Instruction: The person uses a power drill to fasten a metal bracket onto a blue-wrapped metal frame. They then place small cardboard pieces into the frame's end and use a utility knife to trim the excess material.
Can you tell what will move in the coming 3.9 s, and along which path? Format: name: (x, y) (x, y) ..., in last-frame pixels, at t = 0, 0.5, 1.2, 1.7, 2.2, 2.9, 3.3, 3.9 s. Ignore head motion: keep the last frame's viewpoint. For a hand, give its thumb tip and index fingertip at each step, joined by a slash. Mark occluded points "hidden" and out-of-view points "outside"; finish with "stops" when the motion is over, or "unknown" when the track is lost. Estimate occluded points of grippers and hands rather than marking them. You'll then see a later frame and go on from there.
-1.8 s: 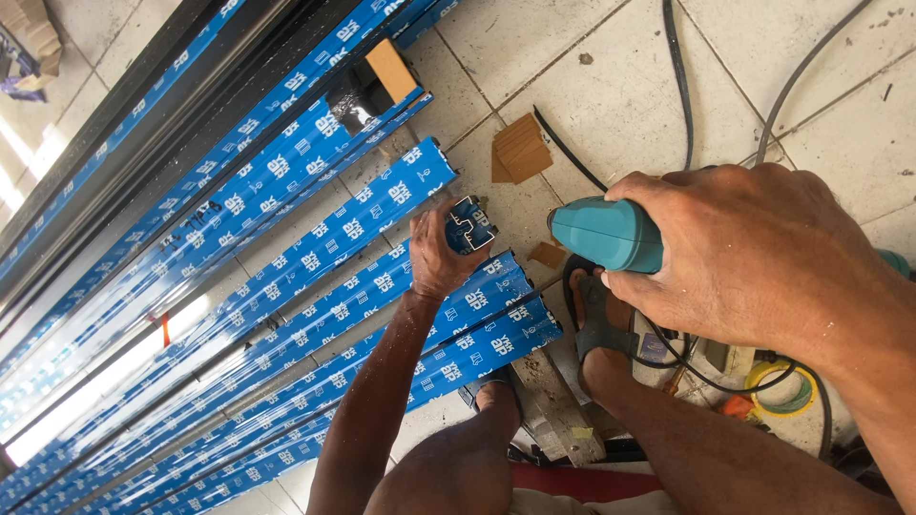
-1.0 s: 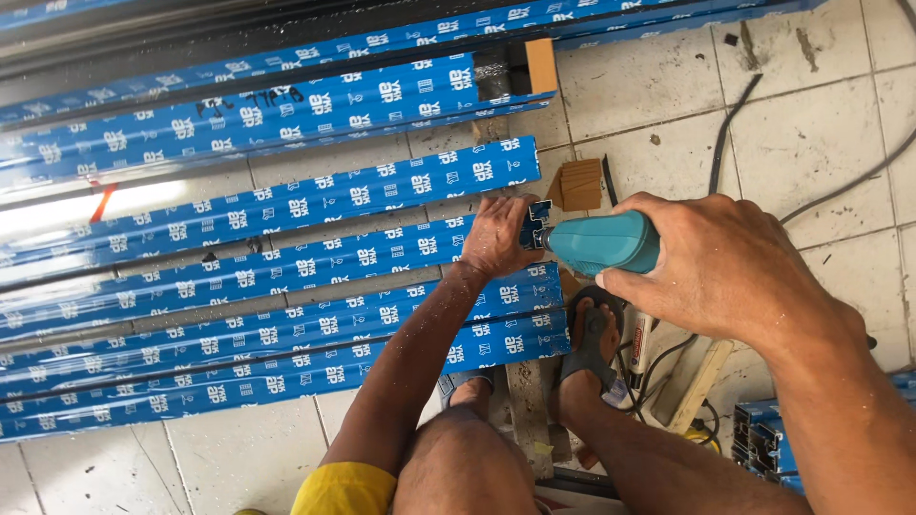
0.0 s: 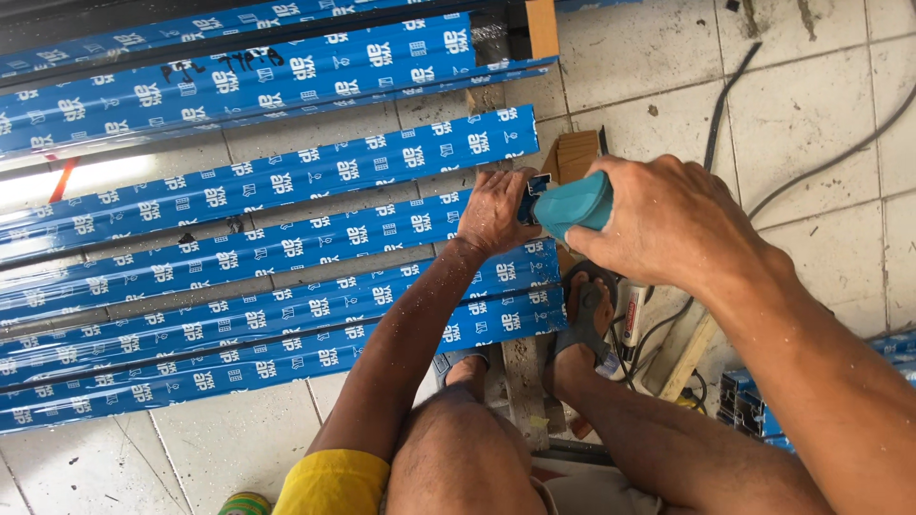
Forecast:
teal power drill: (580, 205) (581, 207) (575, 209) (665, 199) (732, 197) (694, 195) (623, 187) (614, 179)
right hand: (571, 235)/(594, 208) (571, 240)/(591, 182) (571, 245)/(584, 201) (654, 246)/(692, 238) (718, 231)/(736, 171) (685, 228)/(699, 162) (619, 224)/(628, 166) (600, 218)/(624, 150)

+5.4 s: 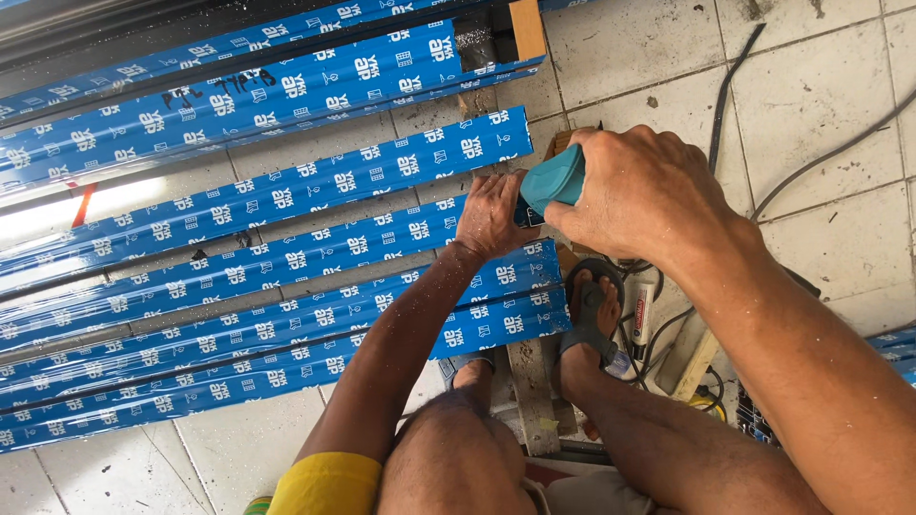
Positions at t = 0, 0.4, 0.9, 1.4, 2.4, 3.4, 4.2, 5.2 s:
teal power drill: (558, 180) (560, 184) (563, 182) (568, 183) (709, 169) (720, 182) (714, 190) (706, 191)
small metal profile bracket: (525, 210) (524, 210) (521, 212) (514, 197) (499, 165) (515, 167) stops
blue-wrapped metal bar: (272, 196) (272, 196) (272, 196) (272, 196) (259, 195) (258, 223) stops
left hand: (544, 230)/(526, 175) (545, 227)/(525, 174) (550, 233)/(523, 175) (539, 223)/(523, 176) (513, 178)/(498, 125) (524, 193)/(512, 139) stops
right hand: (556, 212)/(573, 173) (561, 215)/(575, 165) (562, 215)/(579, 161) (564, 215)/(577, 183) (692, 206)/(719, 141) (704, 215)/(725, 160) (696, 225)/(717, 160) (690, 228)/(707, 160)

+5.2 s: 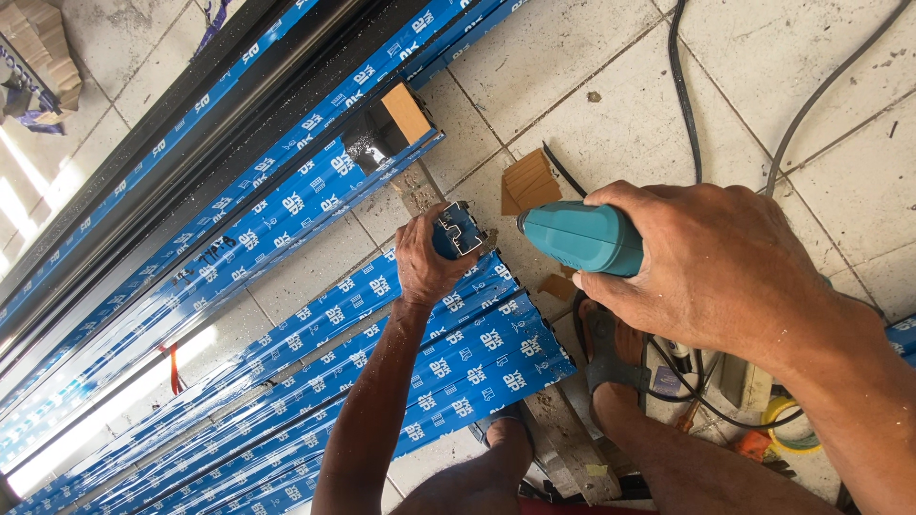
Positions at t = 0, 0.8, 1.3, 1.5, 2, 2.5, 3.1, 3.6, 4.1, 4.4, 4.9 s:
teal power drill: (591, 237) (583, 242) (575, 243) (574, 242) (578, 244) (538, 259) (428, 268) (419, 265) (405, 269) (405, 271) (414, 267)
right hand: (581, 287)/(586, 200) (575, 289)/(584, 210) (567, 289)/(574, 209) (565, 291)/(574, 206) (571, 293)/(576, 205) (533, 317)/(541, 216) (422, 315)/(442, 239) (417, 310)/(433, 236) (400, 308)/(423, 253) (404, 301)/(431, 269) (410, 301)/(430, 252)

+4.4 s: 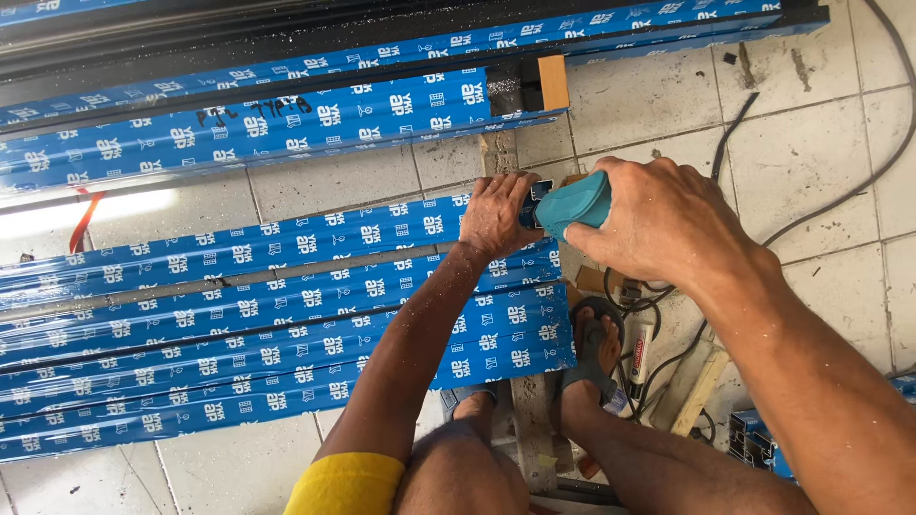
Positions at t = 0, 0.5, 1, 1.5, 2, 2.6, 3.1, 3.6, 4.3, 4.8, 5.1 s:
teal power drill: (578, 206) (579, 207) (580, 209) (578, 209) (684, 168) (733, 175) (716, 177) (675, 172) (622, 174) (579, 160) (577, 162)
right hand: (571, 231)/(598, 215) (569, 234)/(593, 202) (568, 237)/(591, 184) (575, 242)/(596, 207) (675, 208)/(709, 143) (717, 202)/(746, 174) (704, 207)/(727, 174) (667, 204)/(690, 170) (617, 205)/(633, 141) (583, 189)/(593, 149) (576, 189)/(596, 143)

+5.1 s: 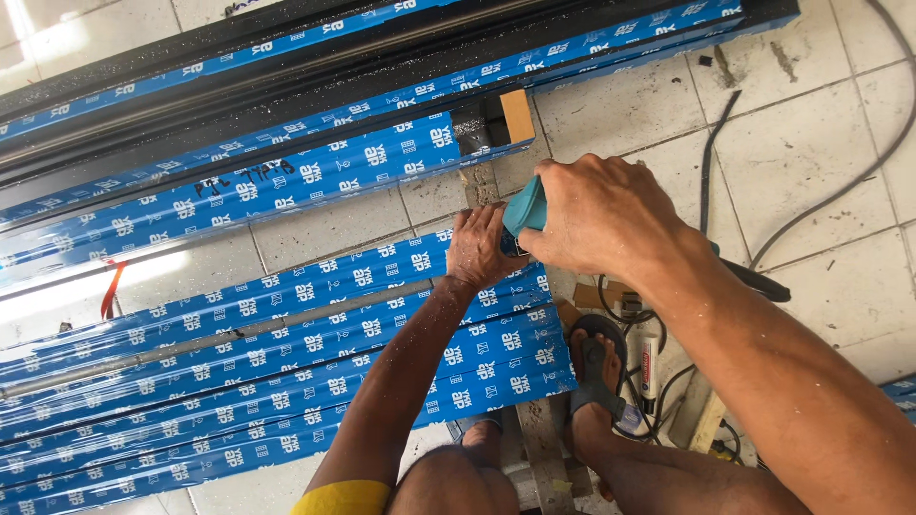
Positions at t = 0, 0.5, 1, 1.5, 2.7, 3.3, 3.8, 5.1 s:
teal power drill: (528, 207) (531, 214) (545, 214) (551, 208) (815, 295) (830, 314) (829, 315) (799, 318)
small metal profile bracket: (511, 242) (513, 239) hidden hidden (618, 235) (641, 236) stops
blue-wrapped metal bar: (286, 345) (286, 345) (286, 345) (286, 345) (286, 345) (286, 345) (286, 345) (301, 323)
left hand: (535, 256)/(510, 212) (537, 258)/(511, 210) (534, 257)/(511, 220) (520, 249)/(507, 220) (648, 270)/(646, 207) (886, 397)/(841, 384) (796, 427)/(769, 449) (470, 273)/(446, 259)
right hand: (527, 234)/(546, 186) (536, 239)/(551, 186) (537, 239)/(556, 207) (524, 233)/(545, 218) (836, 313)/(797, 299) (844, 343)/(809, 319) (761, 332)/(812, 331) (558, 297)/(563, 287)

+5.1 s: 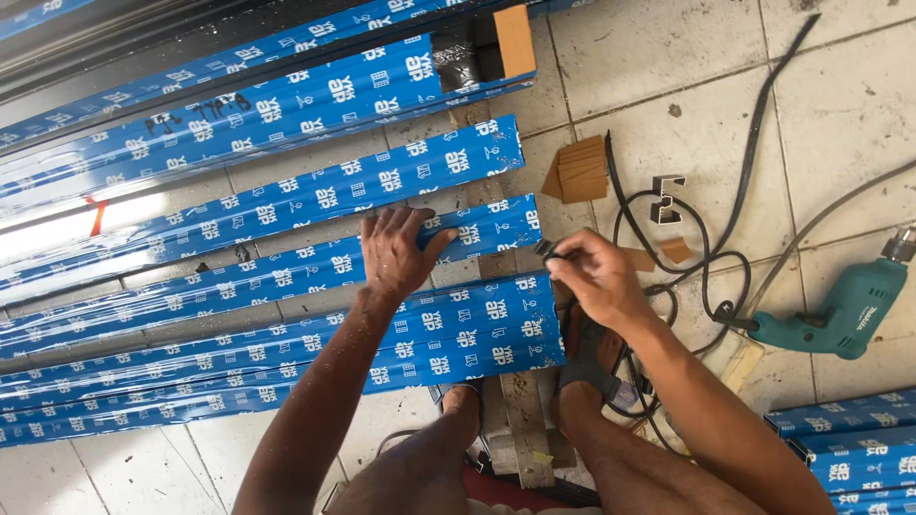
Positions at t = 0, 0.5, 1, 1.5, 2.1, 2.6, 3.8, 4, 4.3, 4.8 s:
blue-wrapped metal bar: (279, 276) (280, 280) (279, 278) (266, 280) (263, 286) (256, 287) (267, 279) stops
small dark utility knife: (555, 253) (556, 252) (513, 266) (557, 243) (525, 199) (543, 186) hidden hidden hidden hidden
left hand: (457, 233)/(432, 216) (457, 234)/(431, 218) (456, 233)/(431, 220) (460, 247)/(429, 221) (467, 272)/(432, 225) (466, 272)/(432, 226) (468, 266)/(429, 219) (463, 262)/(431, 217) (460, 271)/(432, 210) (451, 274)/(433, 215)
right hand: (552, 268)/(561, 256) (548, 256)/(560, 252) (500, 268)/(505, 266) (538, 244)/(547, 237) (513, 204)/(511, 200) (537, 196)/(532, 191) (505, 232)/(509, 234) (445, 250)/(448, 256) (474, 265)/(477, 251) (529, 212)/(569, 190)

